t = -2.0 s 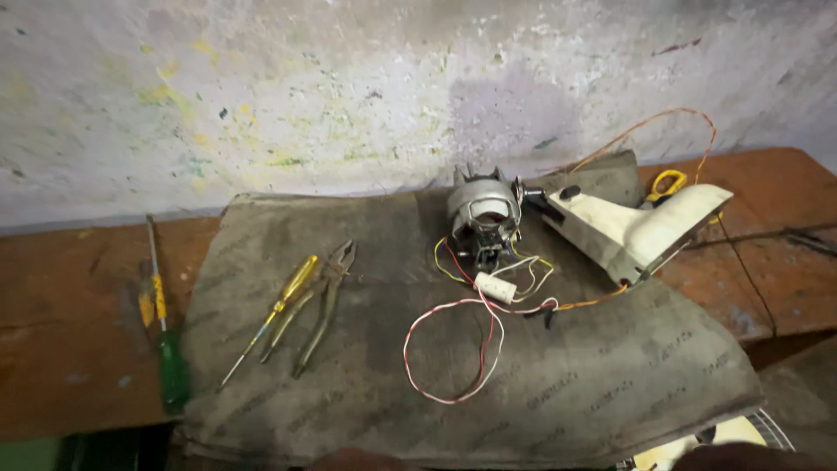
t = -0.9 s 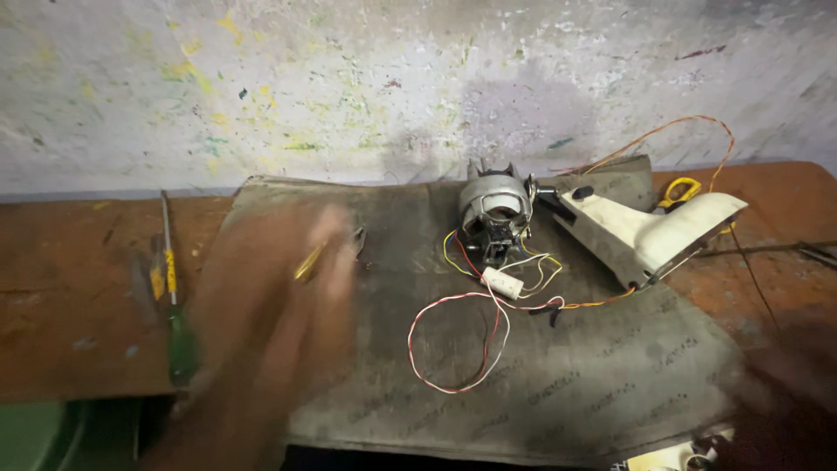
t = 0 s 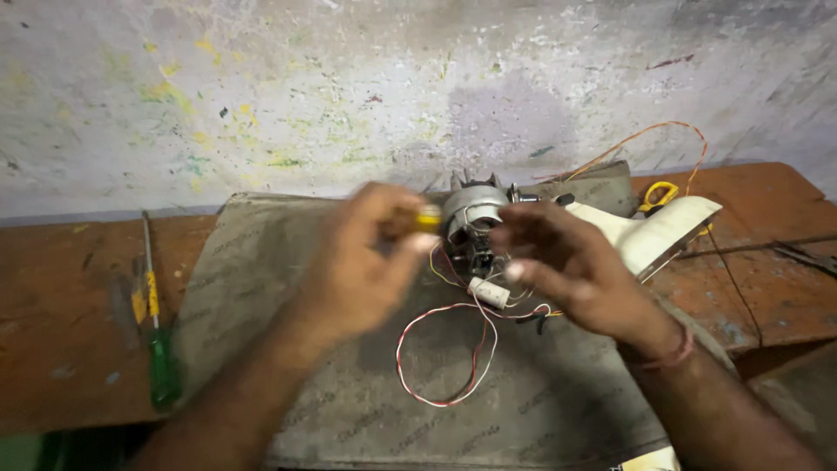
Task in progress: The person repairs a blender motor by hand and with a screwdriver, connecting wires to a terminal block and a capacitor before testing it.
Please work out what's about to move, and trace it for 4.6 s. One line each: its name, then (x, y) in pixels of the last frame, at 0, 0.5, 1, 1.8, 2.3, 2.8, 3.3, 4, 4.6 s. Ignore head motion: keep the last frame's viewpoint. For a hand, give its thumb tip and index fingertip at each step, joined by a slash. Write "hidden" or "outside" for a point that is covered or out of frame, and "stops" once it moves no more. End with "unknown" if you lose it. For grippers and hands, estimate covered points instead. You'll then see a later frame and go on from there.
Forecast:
yellow-handled screwdriver: (426, 218) (549, 240) (492, 242) (476, 213) (503, 261) (513, 267) (512, 254) (494, 226) (534, 171)
left hand: (428, 240)/(421, 210) (487, 248)/(486, 236) (498, 272)/(482, 238) (494, 262)/(486, 260) (492, 257)/(485, 259) (494, 260)/(491, 258) (492, 260)/(495, 263) (500, 266)/(497, 270) (496, 263)/(495, 274)
right hand: (517, 268)/(506, 219) (547, 270)/(554, 238) (503, 253)/(501, 239) (491, 247)/(497, 238) (497, 275)/(503, 253) (517, 277)/(517, 266) (498, 265)/(508, 259) (499, 253)/(513, 250) (543, 177)/(555, 143)

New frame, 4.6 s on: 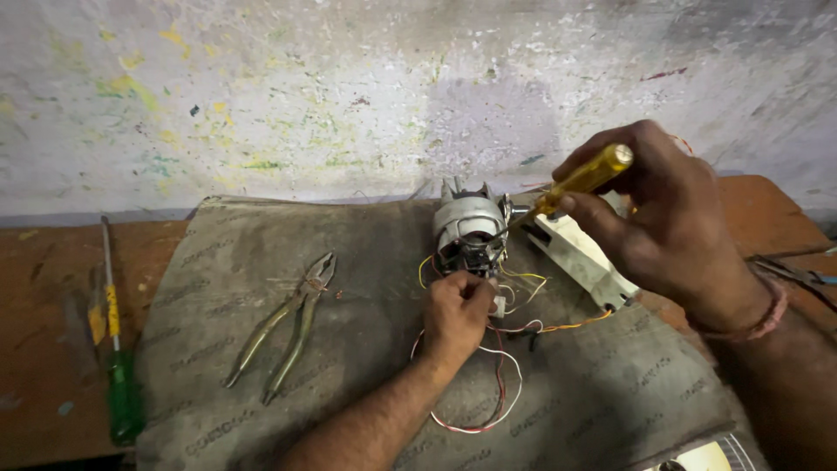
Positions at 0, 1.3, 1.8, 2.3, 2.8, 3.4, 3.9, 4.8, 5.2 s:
yellow-handled screwdriver: (556, 196) (544, 195) (546, 194) (530, 200) (529, 200) (534, 193) (534, 203) stops
right hand: (561, 201)/(577, 166) (559, 186)/(553, 141) (558, 188)/(568, 141) (538, 176)/(550, 162) (541, 182)/(538, 167) (535, 177)/(536, 144) (535, 173)/(543, 144) (529, 189)/(529, 162) (535, 188)/(534, 163)

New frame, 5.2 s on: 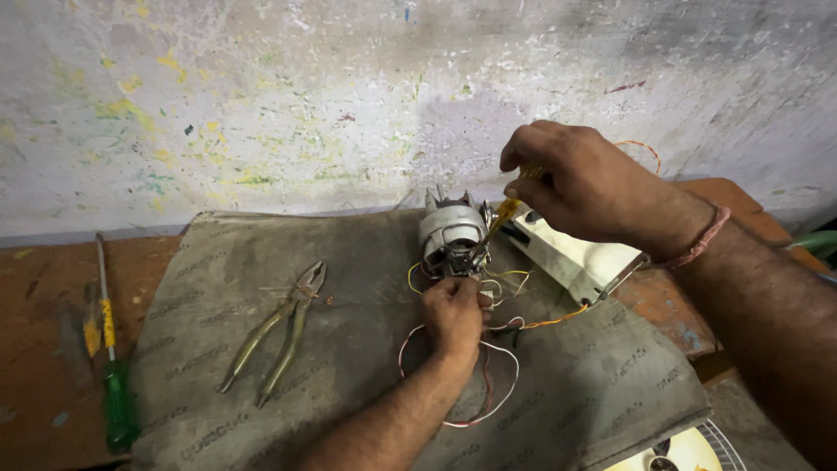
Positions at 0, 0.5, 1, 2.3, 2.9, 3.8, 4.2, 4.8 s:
right hand: (511, 191)/(509, 169) (517, 188)/(507, 172) (520, 189)/(515, 171) (509, 198)/(506, 172) (516, 193)/(508, 173) (523, 203)/(517, 182) (510, 181)/(521, 166) (502, 184)/(500, 155)

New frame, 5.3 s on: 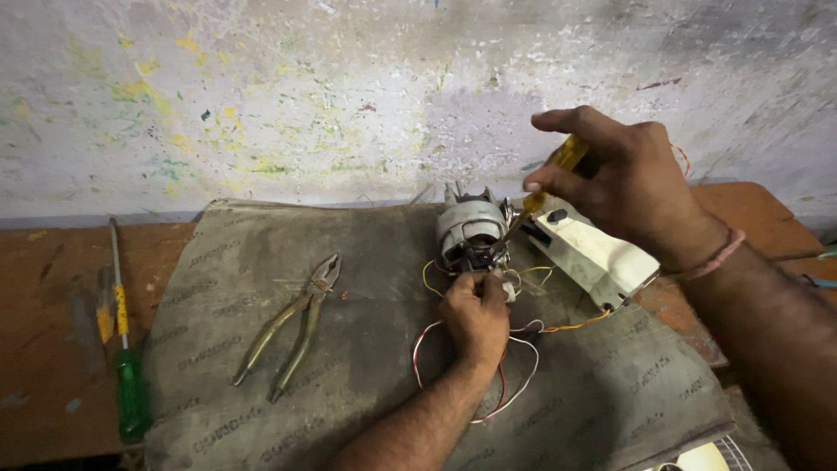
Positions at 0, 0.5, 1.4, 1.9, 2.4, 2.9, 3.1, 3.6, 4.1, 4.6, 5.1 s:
left hand: (496, 271)/(498, 284) (496, 271)/(498, 282) (494, 268)/(495, 280) (496, 269)/(495, 279) (494, 269)/(494, 279) (494, 269)/(494, 279) (493, 269)/(493, 279) (494, 270)/(493, 279) (494, 269)/(493, 279) (497, 274)/(493, 282) (466, 230)/(464, 198)
right hand: (538, 180)/(541, 126) (545, 181)/(550, 130) (535, 173)/(534, 118) (531, 179)/(536, 117) (534, 174)/(543, 117) (535, 174)/(538, 119) (528, 183)/(531, 119) (544, 180)/(551, 123) (546, 170)/(538, 119) (533, 182)/(546, 128) (553, 192)/(538, 170)

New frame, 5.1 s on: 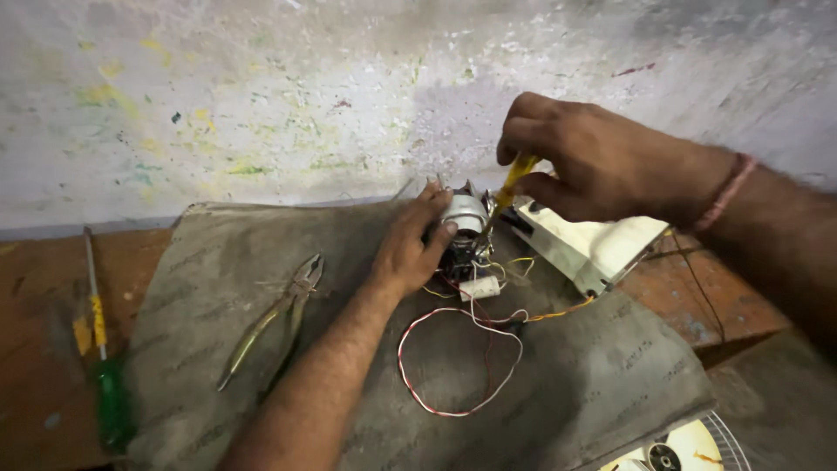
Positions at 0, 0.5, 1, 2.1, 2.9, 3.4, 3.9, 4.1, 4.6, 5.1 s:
yellow-handled screwdriver: (506, 192) (511, 198) (521, 195) (522, 193) (515, 199) (523, 198) (530, 204) (531, 212) (598, 293) (579, 285)
left hand: (450, 227)/(447, 195) (453, 230)/(448, 195) (456, 228)/(451, 194) (449, 223)/(451, 195) (448, 220)/(448, 192) (448, 219)/(447, 189) (448, 216)/(446, 189) (450, 219)/(449, 191) (410, 249)/(402, 243) (416, 275)/(407, 248)
right hand: (531, 186)/(515, 164) (534, 183)/(529, 166) (538, 186)/(527, 165) (539, 199)/(524, 175) (534, 204)/(525, 177) (539, 204)/(533, 175) (550, 195)/(555, 175) (549, 196)/(554, 178) (613, 330)/(611, 298) (583, 323)/(576, 301)

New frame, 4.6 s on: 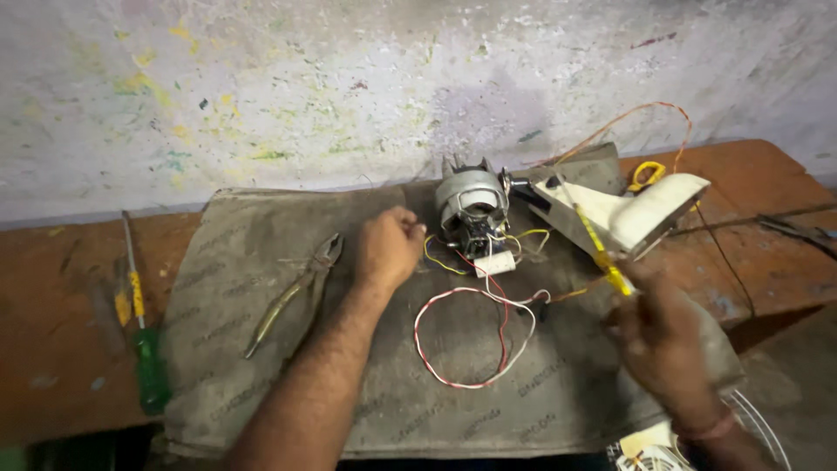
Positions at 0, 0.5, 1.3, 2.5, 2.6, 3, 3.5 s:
yellow-handled screwdriver: (603, 259) (585, 253) (570, 258) (560, 313) stops
left hand: (420, 225)/(412, 220) (426, 251)/(417, 226) (471, 262)/(472, 248) (480, 269)/(482, 260) (476, 264)/(480, 254) stops
right hand: (619, 298)/(617, 265) (590, 292)/(583, 271) (571, 295)/(572, 283) (492, 252)/(505, 247) (489, 250)/(502, 252) (509, 265)/(484, 239) (494, 251)/(500, 253)

